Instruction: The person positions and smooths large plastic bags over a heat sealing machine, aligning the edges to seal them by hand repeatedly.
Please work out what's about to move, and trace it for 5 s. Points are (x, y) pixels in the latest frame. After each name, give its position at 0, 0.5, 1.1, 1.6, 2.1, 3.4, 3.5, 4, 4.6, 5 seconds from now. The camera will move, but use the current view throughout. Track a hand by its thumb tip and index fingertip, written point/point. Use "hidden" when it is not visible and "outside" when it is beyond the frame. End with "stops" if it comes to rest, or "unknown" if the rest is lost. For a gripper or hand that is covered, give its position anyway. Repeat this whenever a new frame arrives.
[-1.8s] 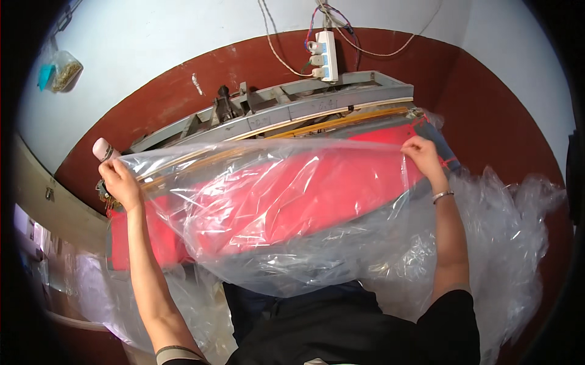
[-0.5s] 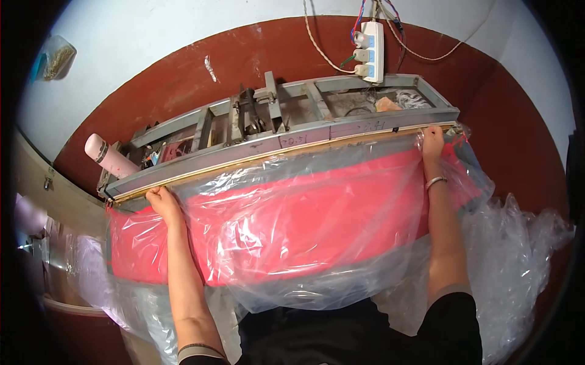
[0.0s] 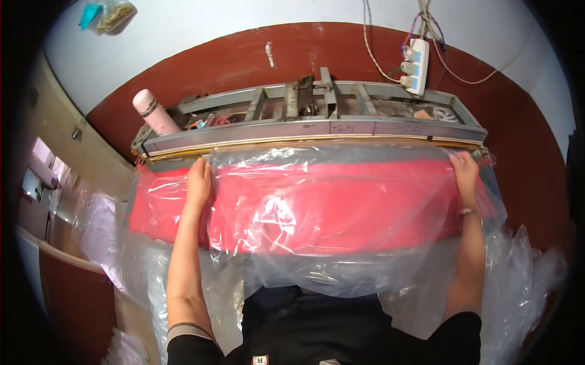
large clear plastic bag: (324, 219) (327, 252) (285, 268) (287, 248) (364, 257) (355, 265) (348, 266) (291, 280) (288, 275) (288, 266)
left hand: (209, 162)/(206, 166) (262, 183)/(261, 187) (251, 198)/(239, 198) (181, 195)/(159, 182) (295, 225)/(298, 224) (366, 328)/(357, 318) (354, 333)/(345, 321) (93, 263)/(89, 263) (116, 258)/(124, 261) (133, 231)/(135, 234)
right hand: (457, 157)/(461, 158) (441, 153)/(443, 142) (261, 194)/(255, 194) (425, 162)/(421, 160) (495, 185)/(495, 188) stops

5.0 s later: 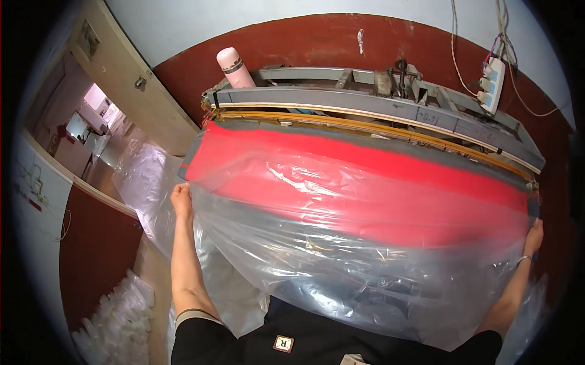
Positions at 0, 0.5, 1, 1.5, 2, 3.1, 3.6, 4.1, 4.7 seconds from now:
large clear plastic bag: (343, 246) (339, 241) (346, 242) (387, 234) (392, 207) (351, 226) (366, 241) (373, 239) (386, 214)
left hand: (187, 181)/(188, 184) (191, 180)/(190, 184) (280, 169)/(279, 155) (254, 130)/(253, 133) (249, 113)/(248, 118) (239, 159)/(237, 153) (316, 190)/(308, 165) (286, 147)/(283, 141) (273, 113)/(271, 118)
right hand: (538, 219)/(536, 222) (538, 220)/(537, 222) (542, 224)/(541, 223) (548, 211)/(547, 209) (523, 173)/(524, 178) (467, 199)/(469, 199) (527, 235)/(527, 240) (534, 230)/(533, 234) (519, 171)/(519, 176)

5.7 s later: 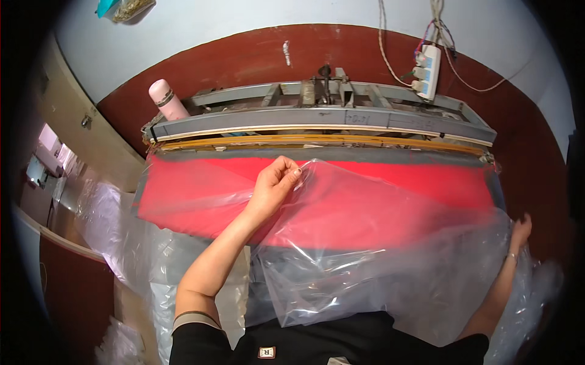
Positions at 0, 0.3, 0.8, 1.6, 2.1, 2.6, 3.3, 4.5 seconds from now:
large clear plastic bag: (356, 242) (357, 253) (321, 261) (323, 252) (393, 256) (407, 253) (356, 260) (320, 257)
left hand: (295, 170)/(293, 174) (306, 184)/(300, 183) (285, 196)/(279, 189) (190, 234)/(176, 220) (421, 294)/(429, 267) (372, 277)/(372, 275) (236, 250)/(239, 237) (208, 217)/(204, 198)
right hand: (519, 213)/(524, 211) (409, 170)/(406, 151) (306, 190)/(297, 191) (491, 196)/(490, 196) (501, 193)/(501, 197) (500, 192)/(500, 197) stops

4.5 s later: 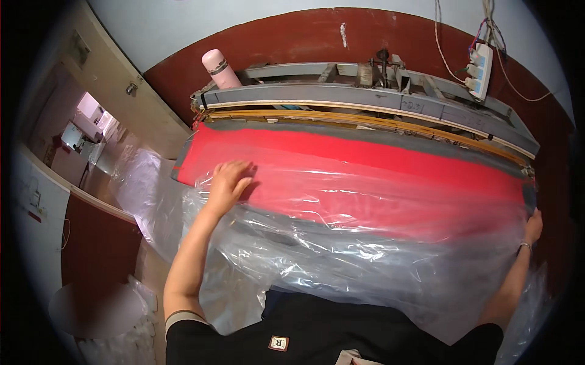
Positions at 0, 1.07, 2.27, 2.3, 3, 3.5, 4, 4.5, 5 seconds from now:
large clear plastic bag: (356, 242) (395, 226) (366, 213) (366, 215) (365, 228) (351, 228) (353, 227) (357, 229) (360, 230)
left hand: (252, 185)/(250, 166) (240, 130)/(242, 132) (230, 119)/(229, 118) (225, 123)/(223, 122) (286, 213)/(290, 200) (220, 196)/(230, 205) (208, 198)/(213, 201) (265, 210)/(272, 186) (245, 176)/(245, 166)
right hand: (536, 208)/(535, 211) (541, 195)/(541, 196) (511, 141)/(517, 139) (497, 136)/(503, 132) (509, 214)/(512, 219) (510, 213)/(513, 219) (510, 214)/(513, 219) (514, 215)/(515, 219) (515, 214)/(515, 218)

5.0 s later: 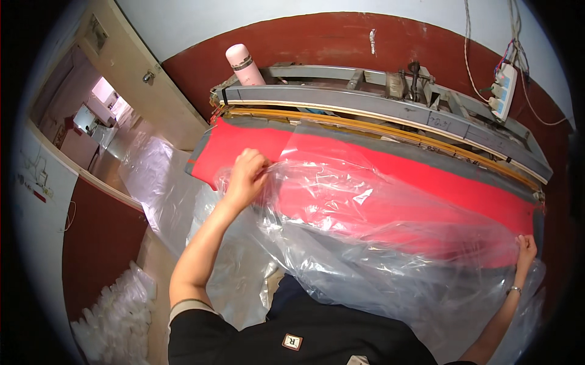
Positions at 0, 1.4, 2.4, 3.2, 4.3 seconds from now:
large clear plastic bag: (375, 242) (384, 252) (397, 223) (386, 227) (378, 246)
left hand: (264, 178)/(265, 168) (324, 153)/(318, 153) (288, 113)/(288, 118) (271, 124)/(268, 122) (334, 190)/(327, 161)
right hand: (522, 236)/(522, 241) (521, 282)/(521, 289) (525, 180)/(523, 185) (529, 202)/(527, 207) (429, 143)/(421, 143)

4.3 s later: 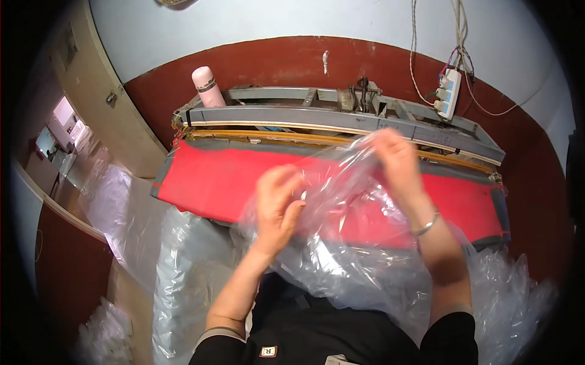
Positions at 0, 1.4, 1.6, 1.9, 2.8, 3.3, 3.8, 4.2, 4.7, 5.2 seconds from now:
large clear plastic bag: (347, 237) (408, 252) (389, 240) (365, 237) (358, 241) (367, 245) (358, 242) (365, 240) (377, 220) (378, 207)
left hand: (300, 194)/(292, 168) (377, 285)/(376, 276) (288, 218)/(301, 214) (295, 248)/(288, 224) (235, 180)/(230, 169) (337, 238)/(337, 204) (267, 186)/(258, 174) (249, 160)/(245, 159) (216, 143)/(215, 145) (212, 134)/(211, 139)
right hand: (379, 143)/(373, 144) (503, 211)/(503, 217) (502, 209)/(501, 216) (503, 210)/(501, 213) (504, 210)/(504, 214) (505, 210)/(504, 214) (506, 212)/(504, 214) (513, 213)/(510, 217) (493, 184)/(492, 186) (483, 167)/(484, 171)

